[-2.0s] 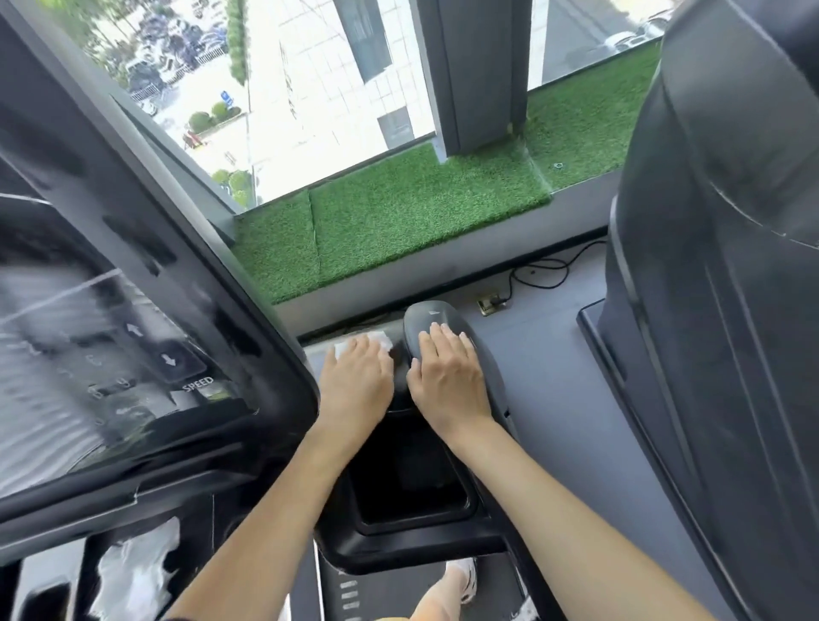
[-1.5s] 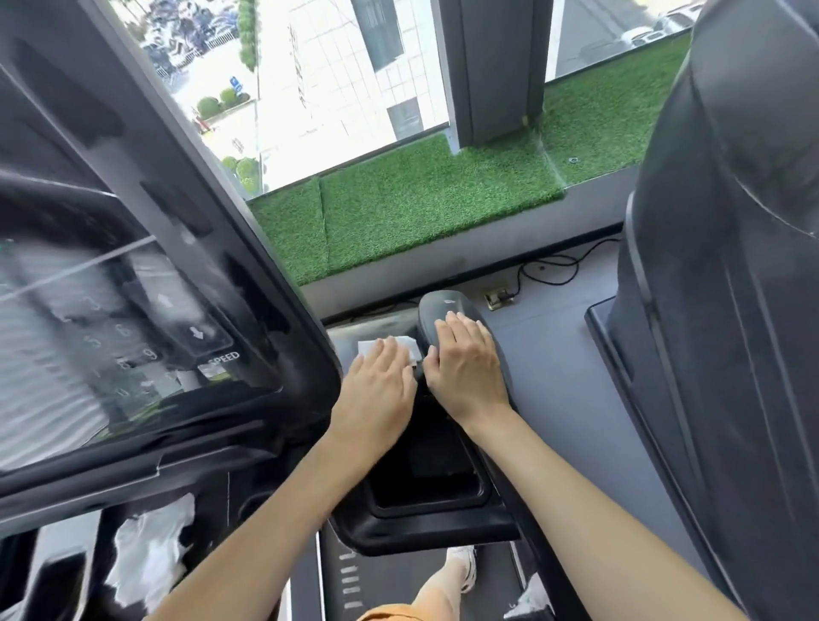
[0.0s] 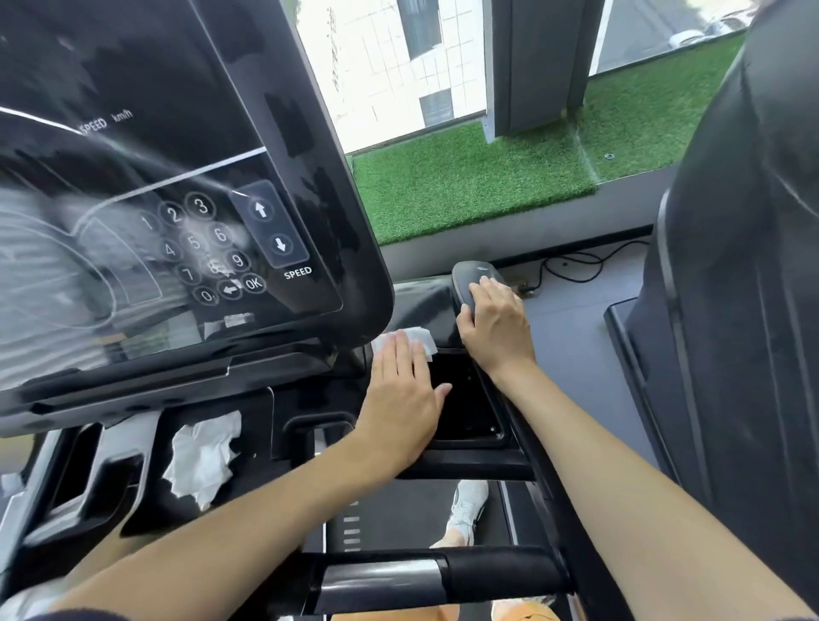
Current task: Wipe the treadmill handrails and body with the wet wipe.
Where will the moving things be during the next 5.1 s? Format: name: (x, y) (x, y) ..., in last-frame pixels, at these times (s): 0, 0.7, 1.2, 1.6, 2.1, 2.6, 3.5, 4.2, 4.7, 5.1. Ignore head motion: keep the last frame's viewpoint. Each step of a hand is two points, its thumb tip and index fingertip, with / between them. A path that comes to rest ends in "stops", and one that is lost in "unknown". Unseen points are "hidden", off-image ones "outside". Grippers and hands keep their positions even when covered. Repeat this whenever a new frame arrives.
white wet wipe: (404, 341) (408, 281) (429, 276) (436, 314) (413, 344) (479, 384) (660, 620) (609, 513) (642, 553) outside
left hand: (440, 391)/(403, 371) (429, 290)/(410, 276) (436, 291)/(443, 292) (444, 345)/(460, 335) (378, 361)/(403, 354) (460, 382)/(479, 373) (606, 593)/(609, 617) (572, 504)/(576, 499) (596, 541)/(610, 531) outside
right hand: (468, 314)/(476, 300) (468, 318)/(475, 300) (485, 303)/(477, 278) (491, 283)/(490, 268) (543, 350)/(532, 334) (621, 434)/(602, 412) outside outside outside outside

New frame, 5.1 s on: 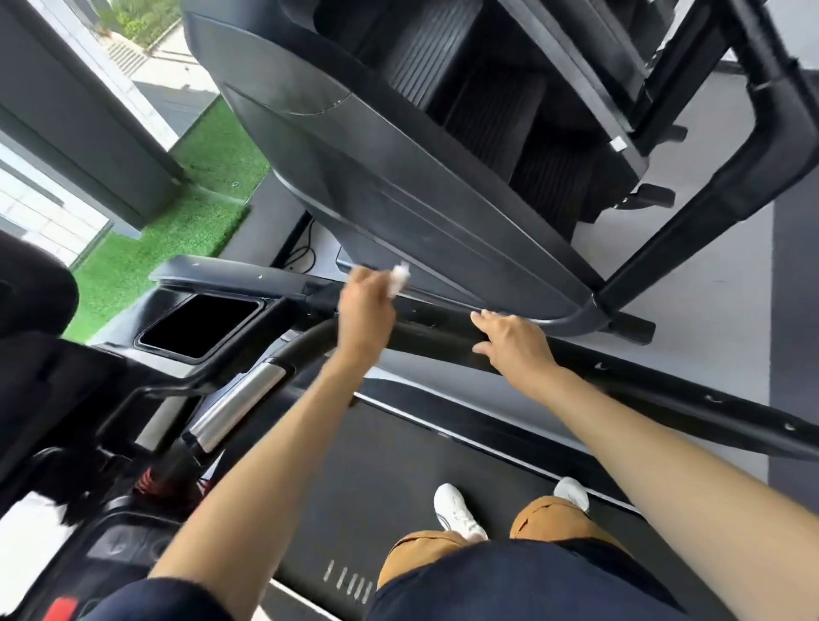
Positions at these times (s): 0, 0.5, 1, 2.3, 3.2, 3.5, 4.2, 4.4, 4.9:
white wet wipe: (398, 278) (395, 286) (381, 270) (431, 293) (486, 296) (512, 313) (595, 349) (492, 300) (531, 298)
left hand: (373, 294)/(389, 288) (379, 313)/(393, 298) (368, 280)/(380, 275) (415, 326)/(423, 318) (466, 316)/(480, 309) (498, 344)/(502, 332) (563, 372)/(578, 367) (474, 330)/(480, 313) (508, 327)/(519, 310)
right hand: (476, 341)/(478, 316) (476, 341)/(476, 308) (475, 340)/(476, 311) (560, 386)/(537, 344) (609, 386)/(585, 352) (626, 391)/(605, 356) (633, 402)/(618, 368) (645, 398)/(625, 365) (657, 410)/(633, 376)

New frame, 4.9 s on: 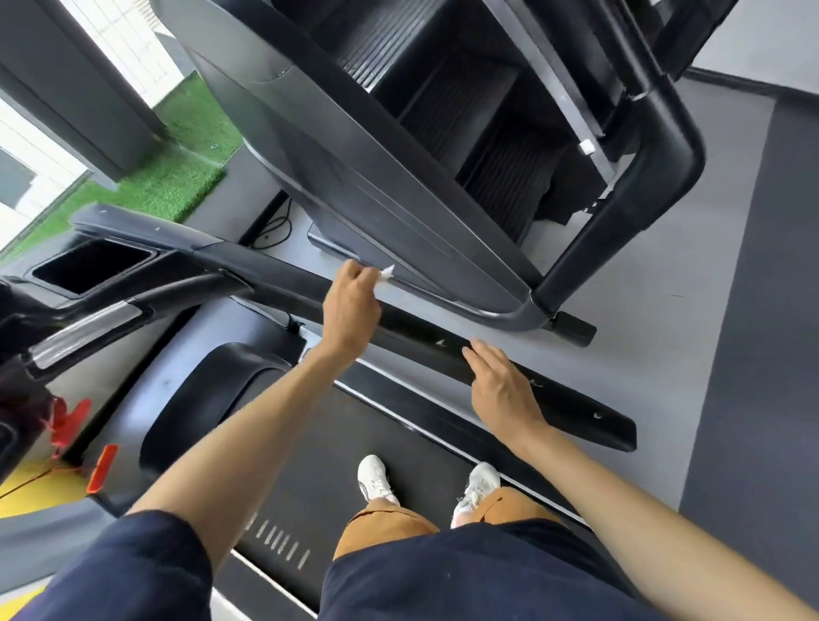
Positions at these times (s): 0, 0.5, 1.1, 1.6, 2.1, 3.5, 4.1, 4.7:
white wet wipe: (385, 274) (438, 305) (422, 297) (470, 340) (442, 335) (495, 341) (536, 360) (498, 346)
left hand: (359, 298)/(375, 284) (416, 313)/(426, 311) (400, 315)/(413, 305) (445, 354)/(462, 348) (423, 336)/(435, 338) (472, 364)/(482, 354) (515, 378)/(522, 374) (477, 366)/(487, 348)
right hand: (488, 388)/(473, 357) (486, 391)/(474, 346) (498, 409)/(497, 362) (505, 414)/(499, 365) (506, 408)/(497, 365) (558, 444)/(561, 402) (563, 431)/(564, 385) (575, 431)/(572, 387)

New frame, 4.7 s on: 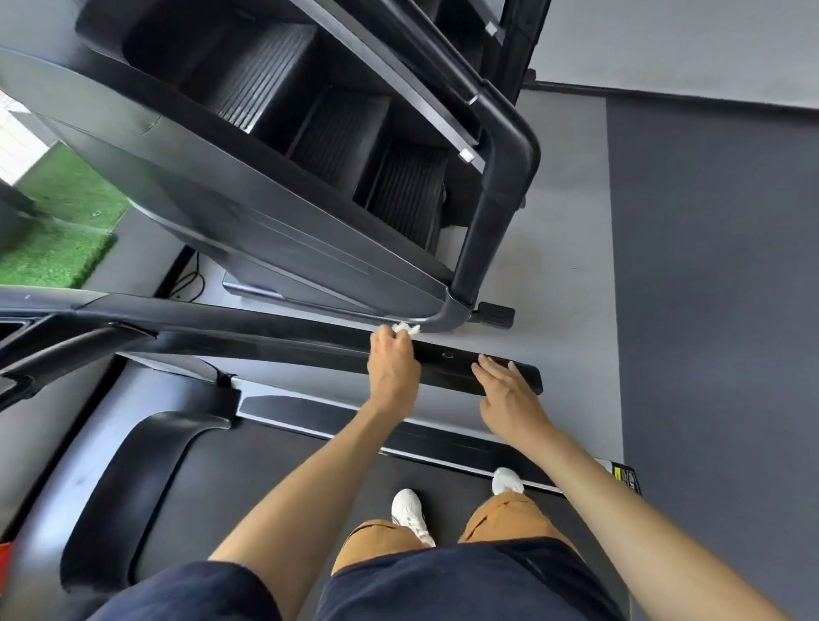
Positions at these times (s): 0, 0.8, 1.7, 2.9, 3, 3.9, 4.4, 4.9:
white wet wipe: (406, 330) (474, 350) (452, 338) (541, 367) (547, 365) (577, 385) (563, 389) (555, 382)
left hand: (391, 354)/(398, 336) (447, 364)/(464, 361) (444, 375)/(449, 359) (524, 398)/(535, 386) (523, 394)/(537, 381) (549, 416)/(563, 404) (537, 407)/(552, 398) (537, 391)/(541, 395)
right hand: (487, 388)/(477, 350) (534, 389)/(519, 358) (549, 387)/(521, 366) (561, 384)/(544, 368) (560, 385)/(545, 368) (579, 368)/(566, 360) (583, 364)/(569, 362) (569, 364)/(556, 360)

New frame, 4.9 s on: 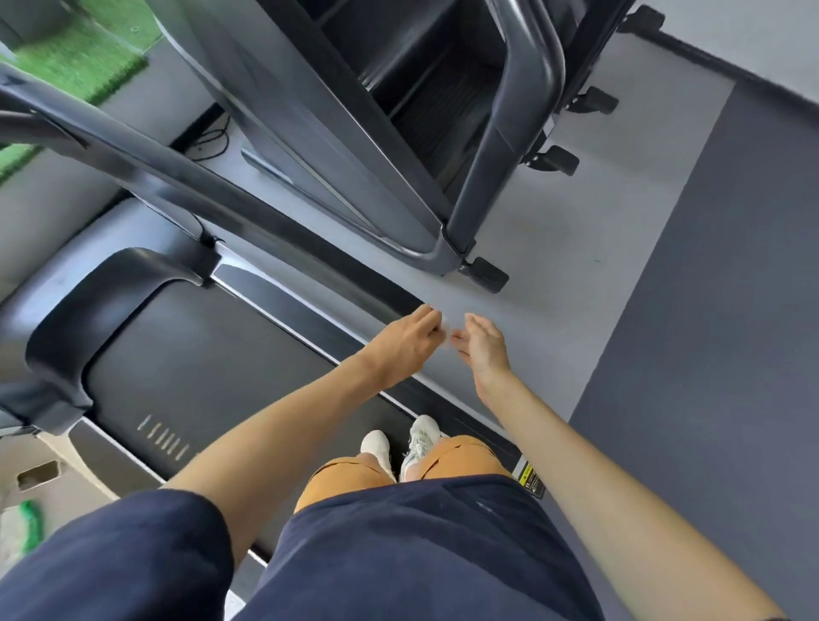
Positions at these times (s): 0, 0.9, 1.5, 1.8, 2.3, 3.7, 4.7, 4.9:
white wet wipe: (445, 333) (445, 340) (433, 343) (444, 341) (405, 254) (343, 68) outside outside
left hand: (421, 334)/(427, 340) (447, 353)/(446, 336) (435, 352)/(425, 338) (448, 362)/(443, 339) (397, 270)/(409, 245) (317, 87)/(319, 92) outside outside
right hand: (467, 320)/(464, 315) (447, 308)/(426, 293) (455, 316)/(429, 300) (452, 310)/(434, 293) (421, 229)/(412, 240) (336, 53)/(346, 60) outside outside

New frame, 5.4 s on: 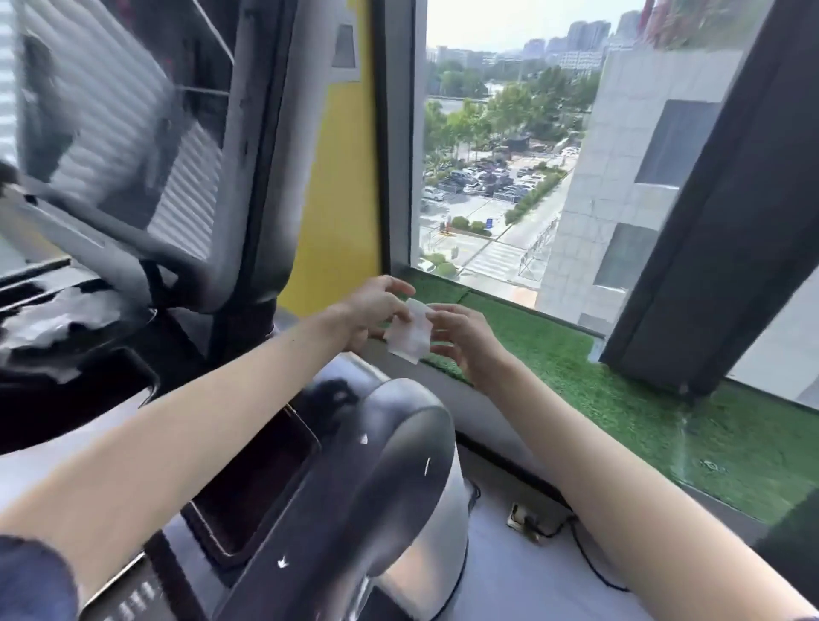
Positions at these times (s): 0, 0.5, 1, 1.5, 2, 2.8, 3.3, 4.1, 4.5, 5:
white wet wipe: (409, 332) (358, 330) (355, 362) (385, 384) (411, 382) (396, 382) (431, 403) (329, 451) (344, 432) (394, 396)
left hand: (407, 319)/(415, 296) (365, 314)/(352, 302) (347, 358)/(342, 342) (389, 395)/(380, 377) (449, 406)/(414, 387) (435, 399)/(404, 384) (459, 433)/(436, 393) (359, 438)/(298, 448) (371, 421)/(314, 423) (429, 402)/(376, 398)
right hand: (425, 319)/(422, 314) (366, 327)/(370, 318) (379, 345)/(378, 339) (418, 377)/(417, 374) (444, 388)/(417, 389) (425, 387)/(416, 390) (423, 373)/(419, 398) (413, 369)/(392, 373) (417, 404)/(375, 376) (413, 417)/(371, 381)

